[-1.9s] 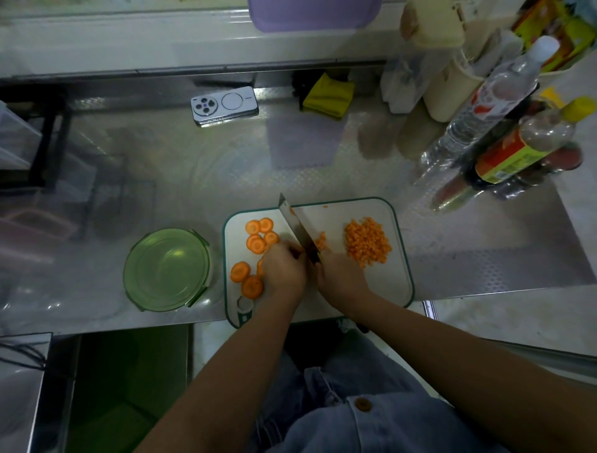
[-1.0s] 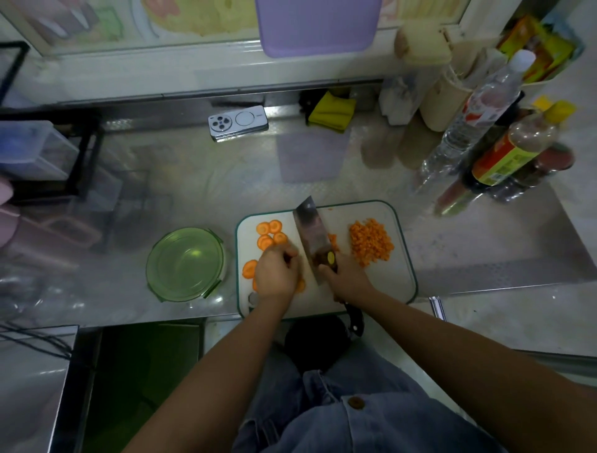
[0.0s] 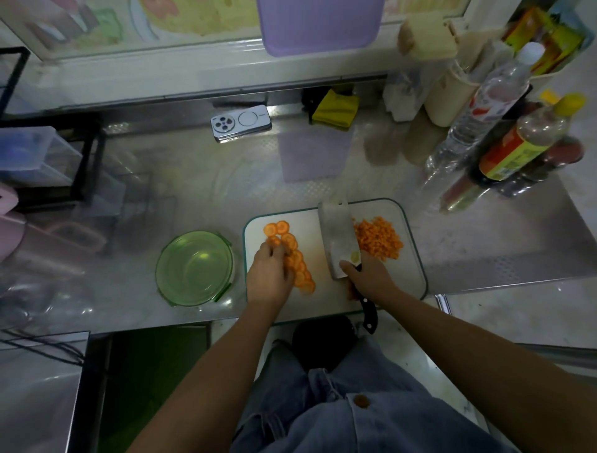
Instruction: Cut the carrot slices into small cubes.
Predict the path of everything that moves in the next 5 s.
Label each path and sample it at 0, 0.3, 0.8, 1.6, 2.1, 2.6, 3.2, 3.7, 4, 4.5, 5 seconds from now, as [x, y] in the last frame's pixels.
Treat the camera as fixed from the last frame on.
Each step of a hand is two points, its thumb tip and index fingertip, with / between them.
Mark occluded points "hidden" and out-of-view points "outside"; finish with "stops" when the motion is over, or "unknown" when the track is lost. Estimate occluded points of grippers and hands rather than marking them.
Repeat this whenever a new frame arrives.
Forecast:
steel cleaver with black handle: [341, 246] [342, 245] [343, 237] [342, 241] [349, 239] [335, 243] [350, 236] [356, 235] [356, 237] [353, 239] [351, 239]
small stack of carrot slices: [276, 243] [276, 244] [320, 255] [327, 257] [328, 258] [302, 245] [332, 255] stops
left hand: [287, 266]/[283, 252] [282, 266]/[278, 249] [325, 262]/[317, 255] [326, 262]/[320, 251] [325, 261]/[319, 252] [310, 239]/[304, 250] [334, 257]/[324, 252] [334, 271]/[337, 241] [339, 270]/[334, 238] [330, 260]/[331, 242] [332, 261]/[332, 247]
right hand: [343, 261]/[344, 268] [343, 262]/[344, 267] [352, 259]/[356, 260] [357, 264]/[362, 259] [361, 259]/[366, 250] [348, 261]/[348, 252] [363, 256]/[366, 246] [367, 256]/[372, 251] [368, 257]/[373, 254] stops

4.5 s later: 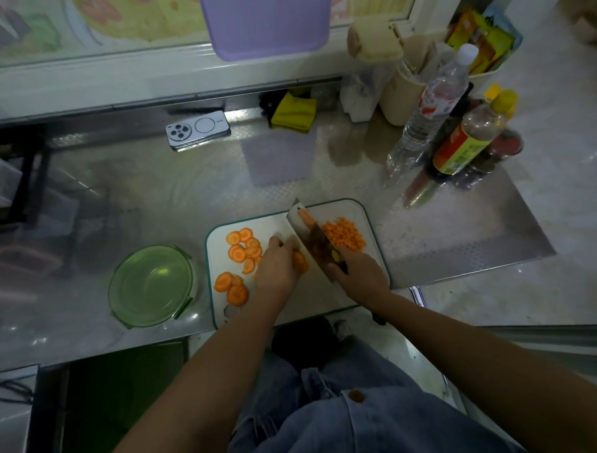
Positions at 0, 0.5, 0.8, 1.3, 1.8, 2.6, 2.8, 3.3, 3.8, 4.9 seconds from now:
steel cleaver with black handle: [316, 242] [314, 242] [315, 242] [310, 243] [308, 245] [302, 246] [300, 246] [293, 243] stops
left hand: [295, 264]/[295, 246] [298, 265]/[296, 251] [291, 262]/[293, 252] [294, 265]/[283, 255] [300, 264]/[286, 247] [297, 258]/[292, 261] stops
right hand: [328, 261]/[333, 253] [329, 262]/[334, 256] [329, 261]/[335, 259] [325, 264]/[329, 257] [324, 266]/[329, 262] [318, 263]/[315, 248] [319, 265]/[317, 256] [314, 266]/[313, 258] stops

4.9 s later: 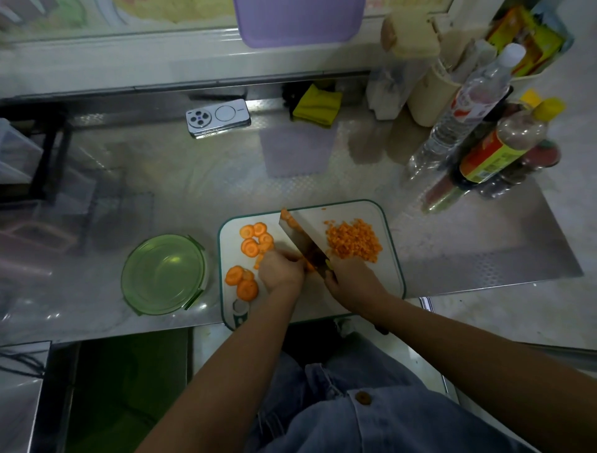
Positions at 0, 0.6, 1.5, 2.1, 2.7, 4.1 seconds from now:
steel cleaver with black handle: [307, 245] [303, 239] [301, 245] [337, 214] [344, 223] [341, 226]
small stack of carrot slices: [310, 266] [309, 265] [312, 264] [310, 258] [319, 257] [317, 253]
left hand: [306, 258]/[303, 261] [306, 257]/[302, 261] [306, 257]/[302, 265] [302, 255]/[296, 253] [310, 259]/[316, 250] [316, 242]/[312, 244]
right hand: [327, 267]/[327, 258] [321, 261]/[325, 260] [319, 267]/[320, 260] [347, 241]/[354, 249] [353, 251]/[359, 260] [350, 253]/[355, 260]

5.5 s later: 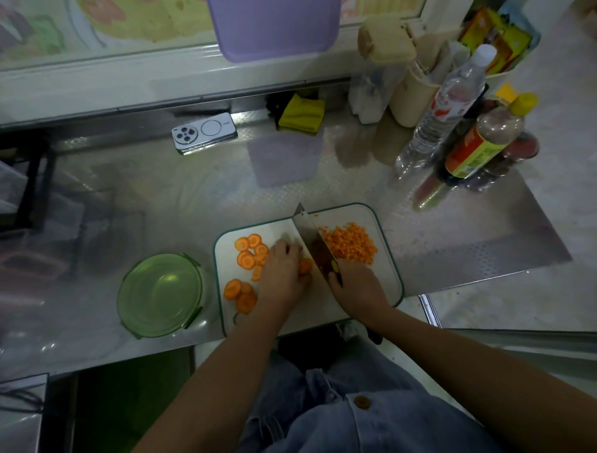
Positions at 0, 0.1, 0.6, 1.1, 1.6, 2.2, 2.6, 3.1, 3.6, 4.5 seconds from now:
steel cleaver with black handle: [318, 247] [317, 248] [308, 243] [307, 245] [306, 237] [301, 245] [305, 237] [300, 245] stops
left hand: [306, 271]/[298, 248] [305, 270]/[296, 250] [302, 268]/[301, 265] [299, 271]/[298, 270] [299, 269]/[297, 269] [298, 268]/[297, 265] [299, 268]/[296, 274] [293, 272]/[299, 268] [296, 275]/[297, 275] [293, 274]/[294, 273]
right hand: [330, 269]/[333, 273] [329, 270]/[333, 275] [324, 265]/[328, 267] [323, 267]/[327, 268] [318, 260]/[323, 263] [318, 268]/[321, 272] [317, 260]/[324, 265] [315, 267]/[318, 271] stops

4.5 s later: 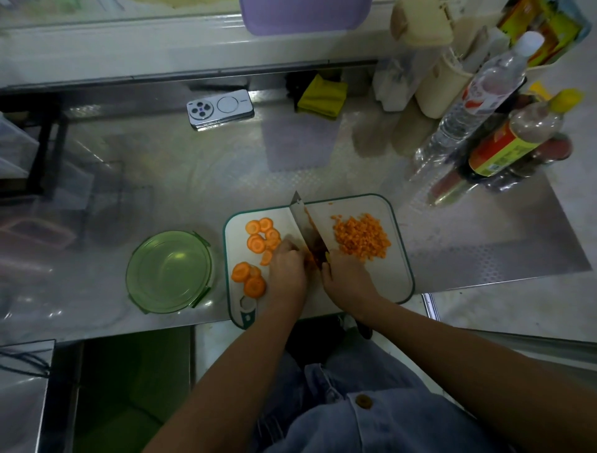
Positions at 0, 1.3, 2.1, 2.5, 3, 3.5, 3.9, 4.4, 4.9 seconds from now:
steel cleaver with black handle: [311, 234] [306, 236] [307, 231] [300, 236] [311, 229] [307, 231] [300, 235] [302, 228] [297, 237]
left hand: [303, 262]/[304, 261] [299, 262]/[305, 263] [290, 260]/[295, 248] [293, 259]/[293, 261] [297, 261]/[299, 252] [297, 256]/[291, 256] [292, 259]/[293, 261] [294, 258]/[294, 261] [287, 258]/[291, 260]
right hand: [323, 258]/[326, 259] [318, 259]/[319, 255] [319, 254]/[322, 254] [312, 261]/[314, 261] [321, 254]/[326, 257] [320, 255]/[325, 257] [313, 258]/[313, 246] [313, 253]/[317, 247] [310, 261]/[312, 260]

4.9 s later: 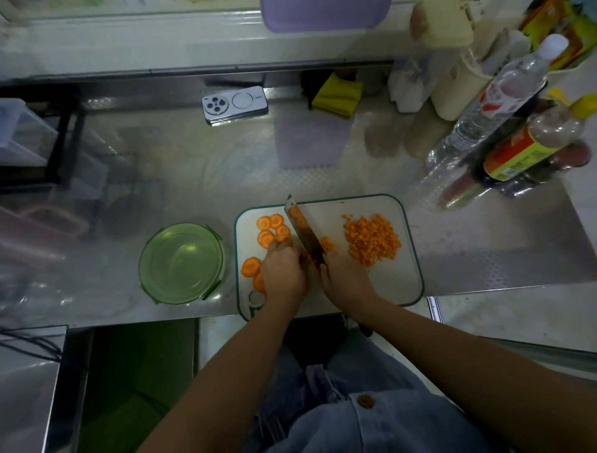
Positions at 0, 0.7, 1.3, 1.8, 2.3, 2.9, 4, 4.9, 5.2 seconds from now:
steel cleaver with black handle: [308, 234] [308, 241] [360, 232] [382, 232] [339, 231] [326, 242] [359, 231] [336, 239] [333, 237]
small stack of carrot slices: [315, 254] [327, 247] [365, 248] hidden hidden hidden hidden hidden hidden
round carrot slice: [266, 238] [266, 238] [266, 238] [266, 238] [266, 238] [266, 238] [326, 258] stops
left hand: [297, 255]/[300, 257] [293, 261]/[291, 258] [310, 267]/[302, 265] [346, 247]/[339, 252] [295, 251]/[285, 250] [268, 242]/[261, 234] [326, 255]/[319, 250] [328, 255]/[322, 255] [328, 254]/[322, 256]
right hand: [320, 258]/[322, 258] [319, 264]/[321, 263] [363, 247]/[370, 267] [384, 250]/[387, 258] [348, 253]/[353, 266] [332, 258]/[333, 266] [368, 252]/[373, 252] [351, 262]/[351, 248] [351, 259]/[350, 243]

